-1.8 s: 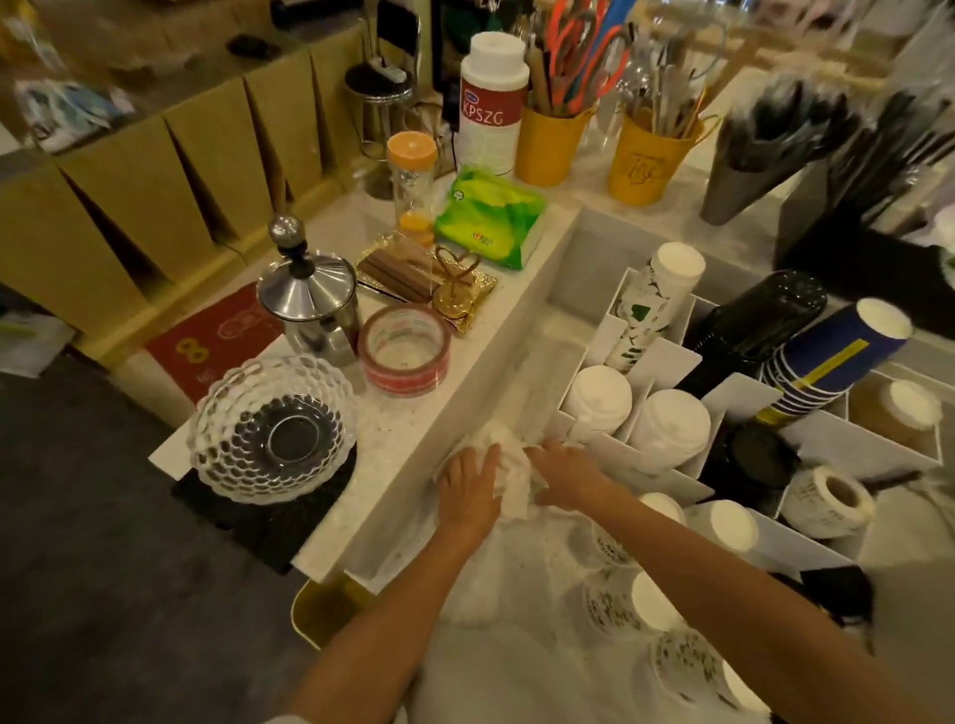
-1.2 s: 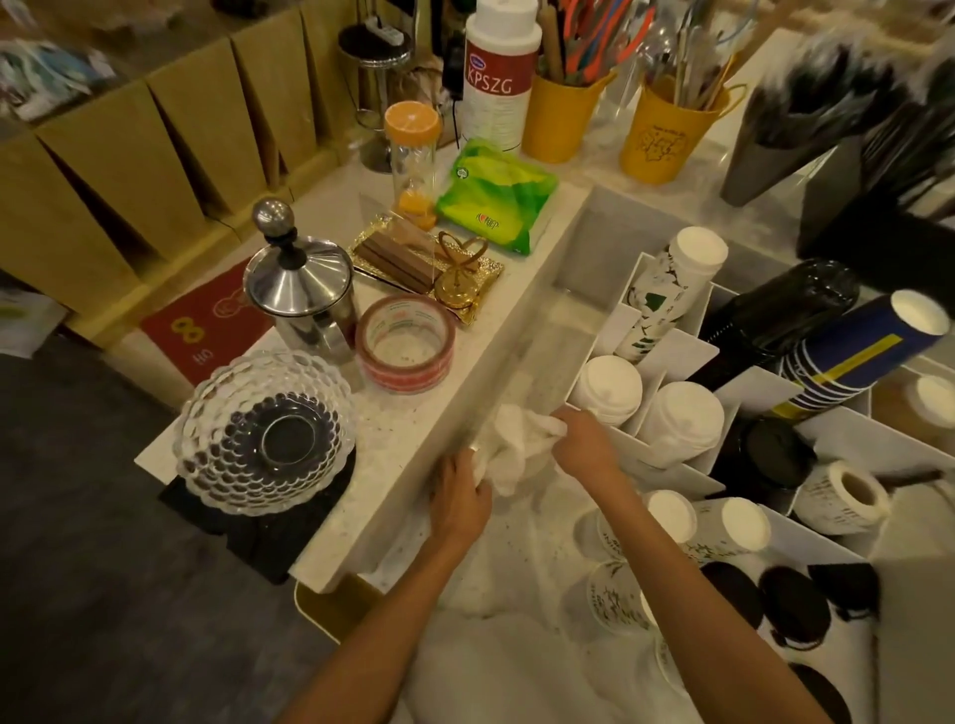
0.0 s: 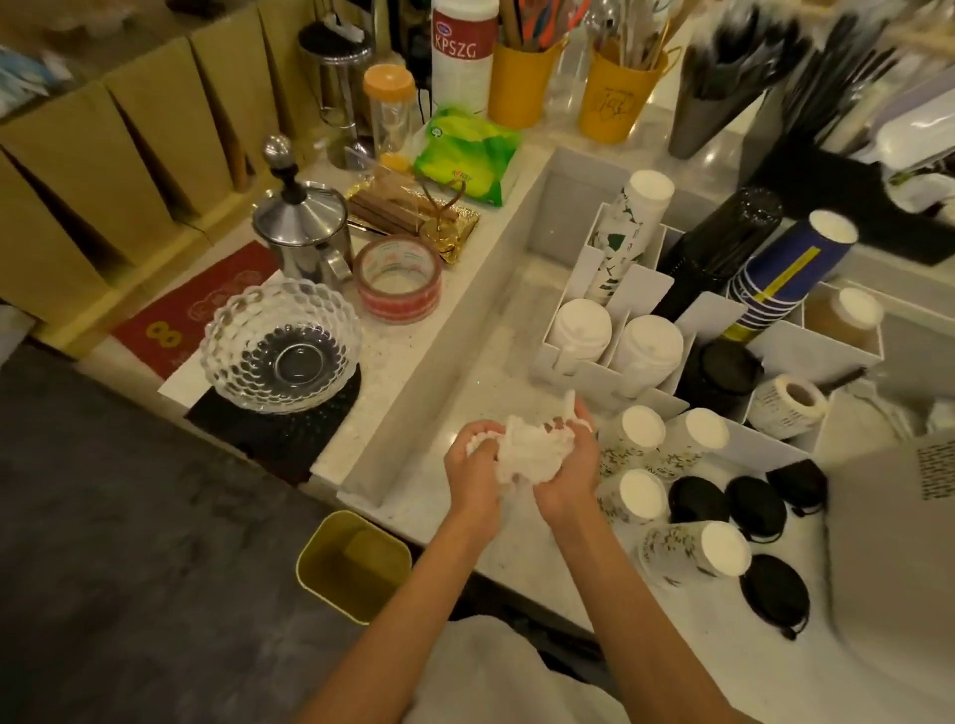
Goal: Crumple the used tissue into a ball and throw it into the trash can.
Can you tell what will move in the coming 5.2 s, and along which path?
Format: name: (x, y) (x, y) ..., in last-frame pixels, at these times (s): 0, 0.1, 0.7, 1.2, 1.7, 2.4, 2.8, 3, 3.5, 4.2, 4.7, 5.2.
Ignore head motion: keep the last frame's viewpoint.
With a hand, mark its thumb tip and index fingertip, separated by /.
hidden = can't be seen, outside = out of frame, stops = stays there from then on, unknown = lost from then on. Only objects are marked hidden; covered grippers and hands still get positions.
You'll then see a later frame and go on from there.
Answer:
white tissue: (525, 449) (530, 455) (585, 586) (421, 614) (202, 614) (209, 647) (303, 634) (316, 639) (398, 592) (365, 563) stops
left hand: (496, 448)/(509, 434) (517, 459)/(530, 447) (612, 648)/(639, 629) (382, 616)/(390, 601) (129, 623)/(137, 615) (155, 634)/(161, 617) (272, 591)/(277, 592) (287, 604)/(290, 602) (305, 593)/(304, 606) (334, 578)/(345, 541) (306, 602)/(308, 569) (224, 683)/(248, 651)
right hand: (561, 415)/(549, 403) (538, 434)/(532, 412) (619, 582)/(597, 559) (475, 621)/(464, 619) (131, 626)/(125, 629) (244, 608)/(241, 628) (272, 607)/(267, 607) (282, 617)/(278, 618) (376, 584)/(378, 589) (367, 597)/(363, 559) (345, 603)/(350, 577) (372, 722)/(378, 690)

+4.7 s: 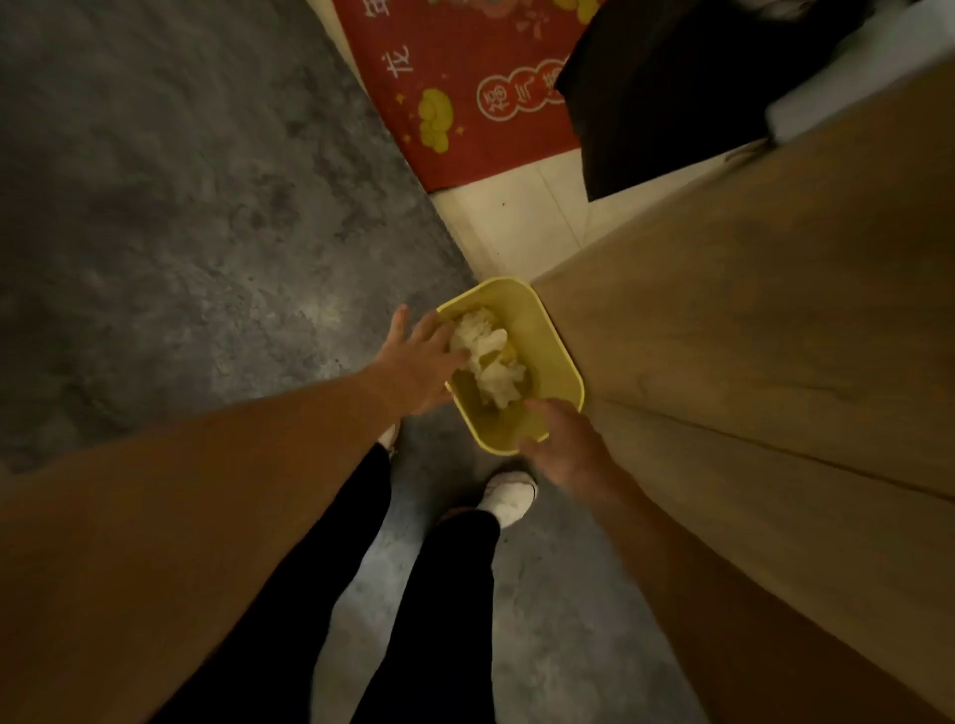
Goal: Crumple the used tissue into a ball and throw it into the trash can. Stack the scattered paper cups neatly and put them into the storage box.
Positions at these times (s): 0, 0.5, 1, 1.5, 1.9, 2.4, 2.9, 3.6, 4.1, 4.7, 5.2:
left hand: (454, 392)/(469, 343) outside/(575, 696) unknown
right hand: (517, 436)/(528, 396) outside outside unknown

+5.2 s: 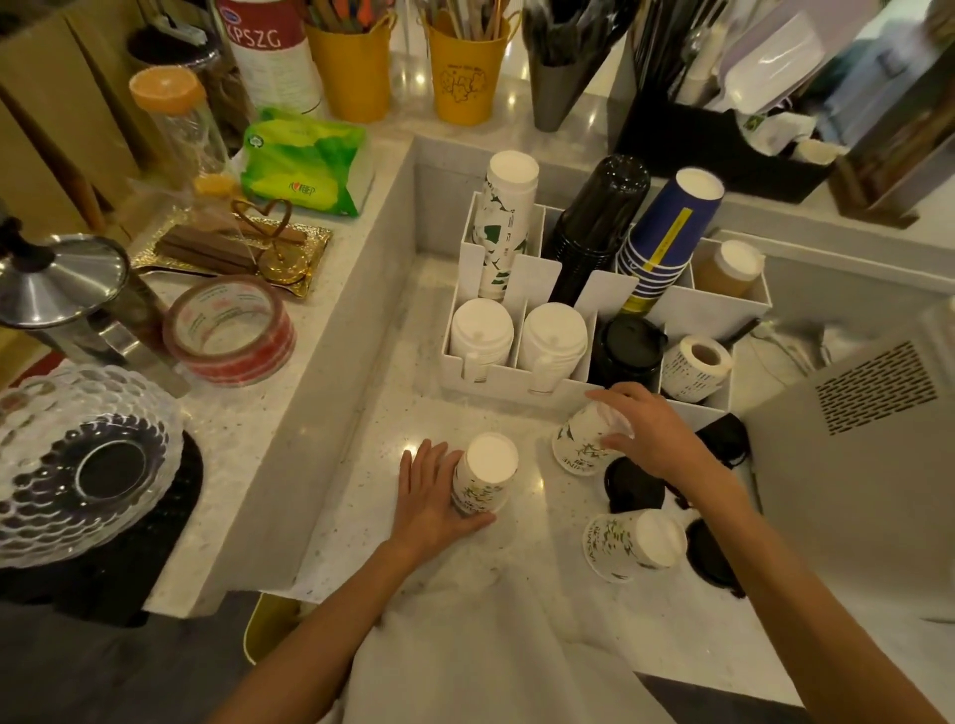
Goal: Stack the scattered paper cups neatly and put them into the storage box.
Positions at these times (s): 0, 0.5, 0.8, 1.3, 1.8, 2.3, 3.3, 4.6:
white floral paper cup: (483, 473) (473, 494) hidden hidden hidden hidden hidden hidden
white floral paper cup: (592, 437) (492, 456) (478, 474) (486, 470) (512, 475) (501, 487) hidden hidden
white floral paper cup: (633, 543) (633, 543) (633, 543) (633, 543) (634, 539) (549, 425) (510, 474) (542, 448)
left hand: (495, 517)/(454, 453) (496, 516)/(453, 449) (494, 518)/(453, 454) (493, 511)/(457, 451) (513, 518)/(482, 449) (514, 519)/(482, 452) (512, 517)/(481, 451) (478, 465)/(444, 417)
right hand: (603, 441)/(591, 389) (496, 469)/(475, 404) (479, 487)/(474, 423) (522, 468)/(527, 401) (635, 549)/(642, 483) (579, 435)/(541, 355) (511, 490)/(508, 416) (515, 476)/(547, 430)

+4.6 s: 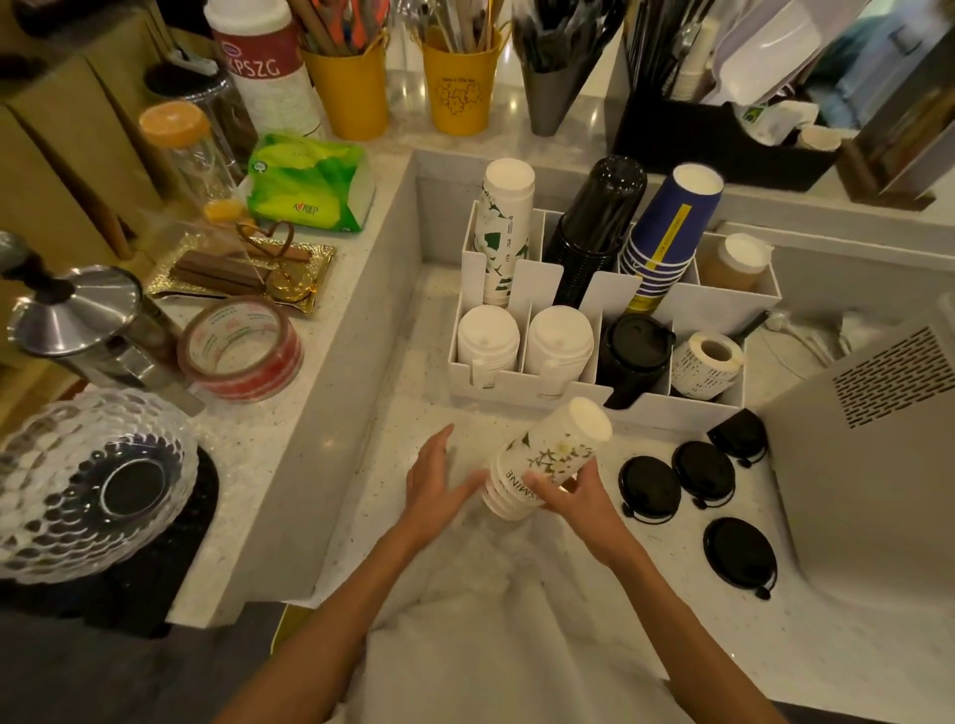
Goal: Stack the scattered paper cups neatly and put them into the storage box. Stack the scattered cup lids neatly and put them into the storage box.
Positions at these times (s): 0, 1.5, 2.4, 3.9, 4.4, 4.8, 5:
white floral paper cup: (552, 451) (507, 176) (515, 175) stops
black cup lid: (649, 488) (649, 488) (649, 488) (649, 466) (573, 480) (565, 478) (559, 480)
left hand: (489, 470)/(454, 424) (518, 362)/(451, 311) (519, 363)/(452, 309) (538, 513)/(535, 492) (552, 438)/(581, 451) (545, 435)/(569, 447) (531, 431)/(569, 447)
right hand: (525, 480)/(556, 433) (486, 146)/(509, 97) (507, 161)/(503, 96) (622, 480)/(650, 471) (581, 503)/(581, 490) (682, 455)/(719, 443) (683, 469)/(717, 455)

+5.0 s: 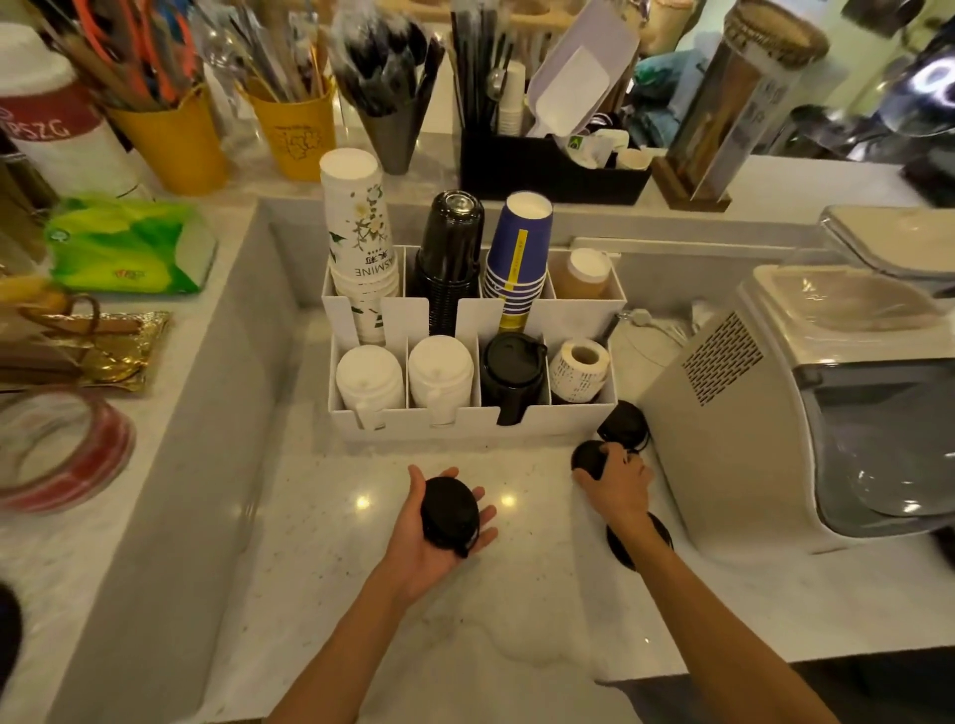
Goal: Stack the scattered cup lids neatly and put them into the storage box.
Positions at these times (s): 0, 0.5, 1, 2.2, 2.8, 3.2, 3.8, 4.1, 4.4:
black cup lid: (592, 460) (458, 510) (470, 520) hidden hidden hidden hidden hidden hidden
black cup lid: (624, 425) (624, 425) (624, 425) (466, 509) (455, 514) (447, 511) (443, 512) (448, 515) (455, 524)
left hand: (422, 467)/(466, 474) (422, 475)/(470, 474) (448, 475)/(485, 487) (440, 468)/(481, 475) (415, 473)/(470, 478) (409, 475)/(462, 481) (407, 471)/(457, 484) (437, 472)/(467, 487) (449, 482)/(471, 492)
right hand: (578, 471)/(606, 450) (448, 534)/(461, 475) (452, 536)/(470, 489) (451, 501)/(473, 473) (457, 529)/(433, 480) (434, 516)/(443, 476) (425, 526)/(432, 473) (447, 510)/(449, 468) (616, 543)/(629, 499)

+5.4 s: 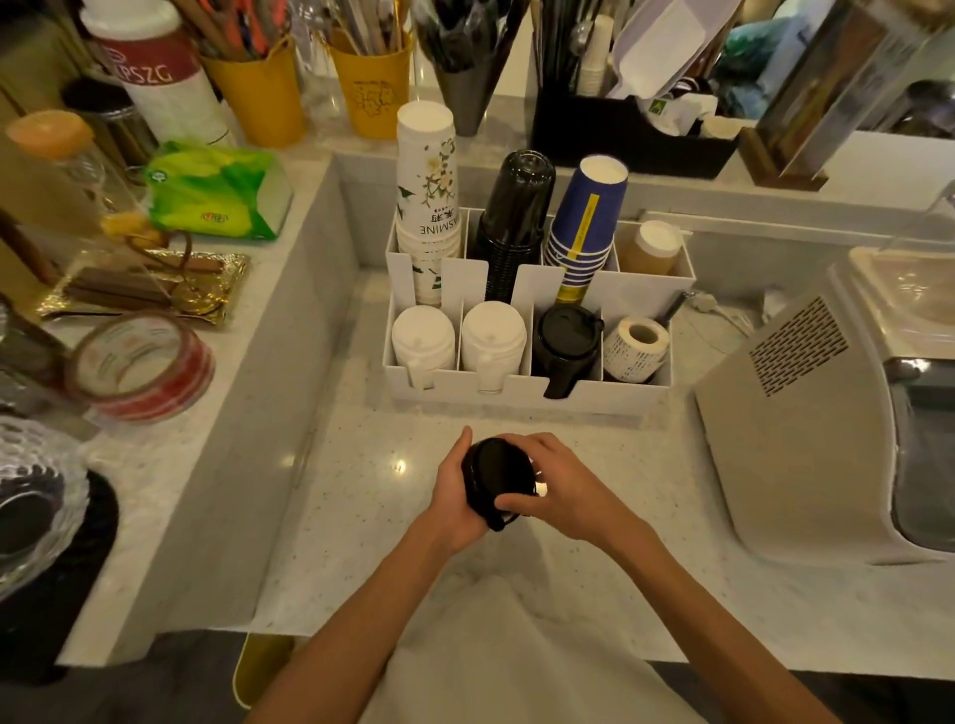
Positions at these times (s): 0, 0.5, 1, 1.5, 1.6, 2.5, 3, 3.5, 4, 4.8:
black cup lid: (498, 478) (496, 479) (489, 474) (489, 473) (492, 474) (556, 329) (562, 331) (560, 332) (564, 317) (574, 310)
left hand: (478, 431)/(517, 451) (474, 434)/(512, 445) (469, 430)/(506, 440) (482, 438)/(511, 450) (486, 438)/(518, 455) (465, 348)/(427, 308) stops
right hand: (493, 496)/(502, 435) (485, 479)/(515, 443) (480, 477)/(508, 437) (467, 501)/(486, 434) (473, 500)/(490, 442) (580, 360)/(536, 312) (588, 356)/(535, 324) (584, 370)/(535, 335) (552, 341)/(575, 289) (544, 340)/(606, 285)

